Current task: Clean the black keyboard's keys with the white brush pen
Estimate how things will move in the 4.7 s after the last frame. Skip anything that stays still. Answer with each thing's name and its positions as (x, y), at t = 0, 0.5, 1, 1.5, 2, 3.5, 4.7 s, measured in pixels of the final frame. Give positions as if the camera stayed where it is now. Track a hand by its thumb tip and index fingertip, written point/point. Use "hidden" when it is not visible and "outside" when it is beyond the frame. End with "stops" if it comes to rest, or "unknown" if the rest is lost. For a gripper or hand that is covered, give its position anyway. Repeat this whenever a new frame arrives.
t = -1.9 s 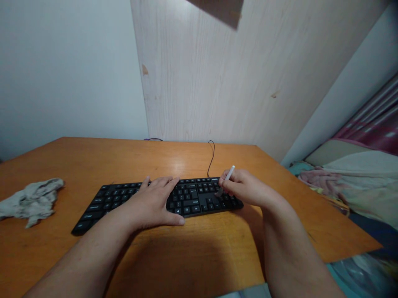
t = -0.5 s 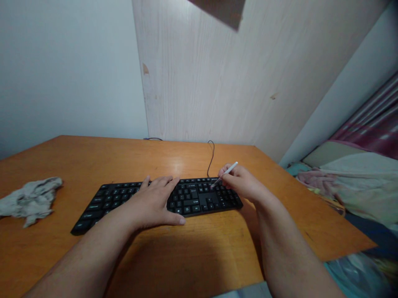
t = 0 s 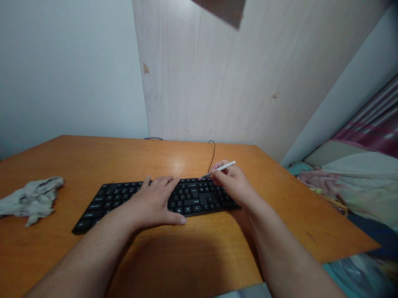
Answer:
white brush pen: (219, 170) (222, 170) (212, 173) (225, 171) (215, 173) (232, 169) (232, 167)
right hand: (212, 169)/(214, 173) (218, 171)/(219, 175) (207, 173)/(209, 175) (219, 171)/(221, 174) (209, 171)/(212, 176) (229, 168)/(231, 173) (226, 166)/(228, 169)

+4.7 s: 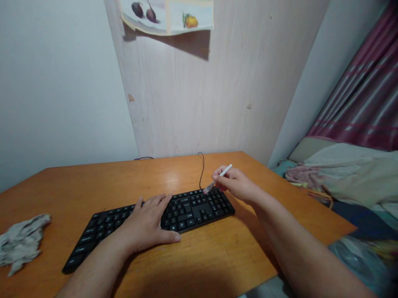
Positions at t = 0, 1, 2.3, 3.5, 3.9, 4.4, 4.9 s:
white brush pen: (218, 178) (225, 182) (223, 188) (220, 188) (217, 189) (221, 198) (223, 184)
right hand: (213, 177)/(215, 180) (223, 183)/(225, 185) (216, 189)/(218, 195) (214, 186)/(216, 194) (211, 190)/(210, 195) (211, 199)/(217, 208) (215, 185)/(215, 190)

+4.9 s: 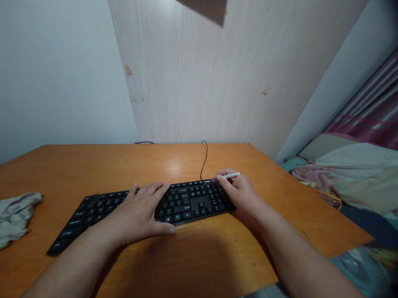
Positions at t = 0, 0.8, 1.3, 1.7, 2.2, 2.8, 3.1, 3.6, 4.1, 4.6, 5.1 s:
white brush pen: (226, 177) (229, 189) (228, 183) (227, 177) (230, 190) (231, 175) (234, 179) (233, 189) (234, 173) (238, 175) (236, 181)
right hand: (218, 177)/(216, 183) (223, 191)/(228, 198) (221, 182)/(223, 189) (220, 178)/(218, 182) (222, 191)/(227, 197) (223, 175)/(223, 181) (227, 181)/(229, 189) (228, 191)/(232, 198) (225, 173)/(226, 180) (232, 177)/(236, 186) (230, 180)/(235, 188)

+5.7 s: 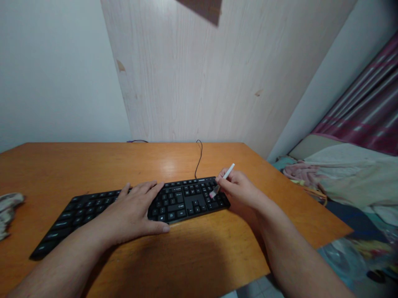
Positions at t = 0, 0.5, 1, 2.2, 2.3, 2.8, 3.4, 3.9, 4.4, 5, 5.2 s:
white brush pen: (223, 180) (219, 180) (218, 178) (218, 176) (226, 172) (224, 173) (223, 178) (219, 183) (222, 183) (219, 188) (227, 184)
right hand: (217, 180)/(220, 186) (214, 178)/(216, 186) (213, 175)/(215, 183) (214, 173)/(216, 180) (221, 169)/(223, 178) (218, 171)/(220, 178) (217, 176)/(221, 182) (213, 182)/(217, 187) (216, 182)/(221, 187) (213, 188)/(218, 192) (219, 184)/(225, 190)

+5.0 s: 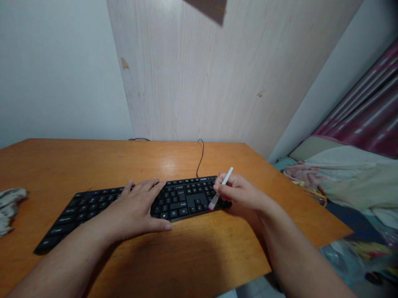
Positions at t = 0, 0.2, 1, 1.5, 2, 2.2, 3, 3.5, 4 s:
white brush pen: (221, 187) (229, 183) (222, 182) (220, 184) (214, 187) (209, 191) (212, 181) (215, 179) (216, 180)
right hand: (215, 187)/(220, 191) (221, 183)/(227, 189) (214, 180)/(219, 186) (211, 181)/(215, 188) (207, 185)/(211, 191) (204, 189)/(208, 195) (207, 181)/(207, 186) (209, 178)/(210, 184) (209, 179)/(210, 184)

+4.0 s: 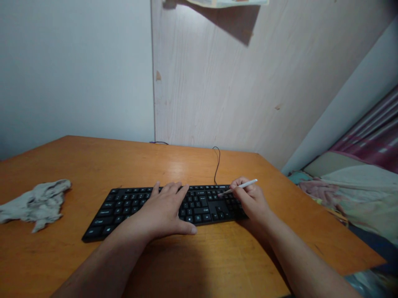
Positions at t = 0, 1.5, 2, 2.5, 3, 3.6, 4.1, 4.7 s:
white brush pen: (238, 188) (226, 189) (232, 184) (228, 193) (231, 186) (238, 185) (240, 191) (222, 191)
right hand: (231, 186)/(231, 192) (222, 189)/(220, 192) (225, 183)/(224, 186) (223, 190)/(225, 200) (226, 185)/(223, 189) (232, 182)/(231, 189) (234, 186)/(236, 196) (218, 191)/(215, 195)

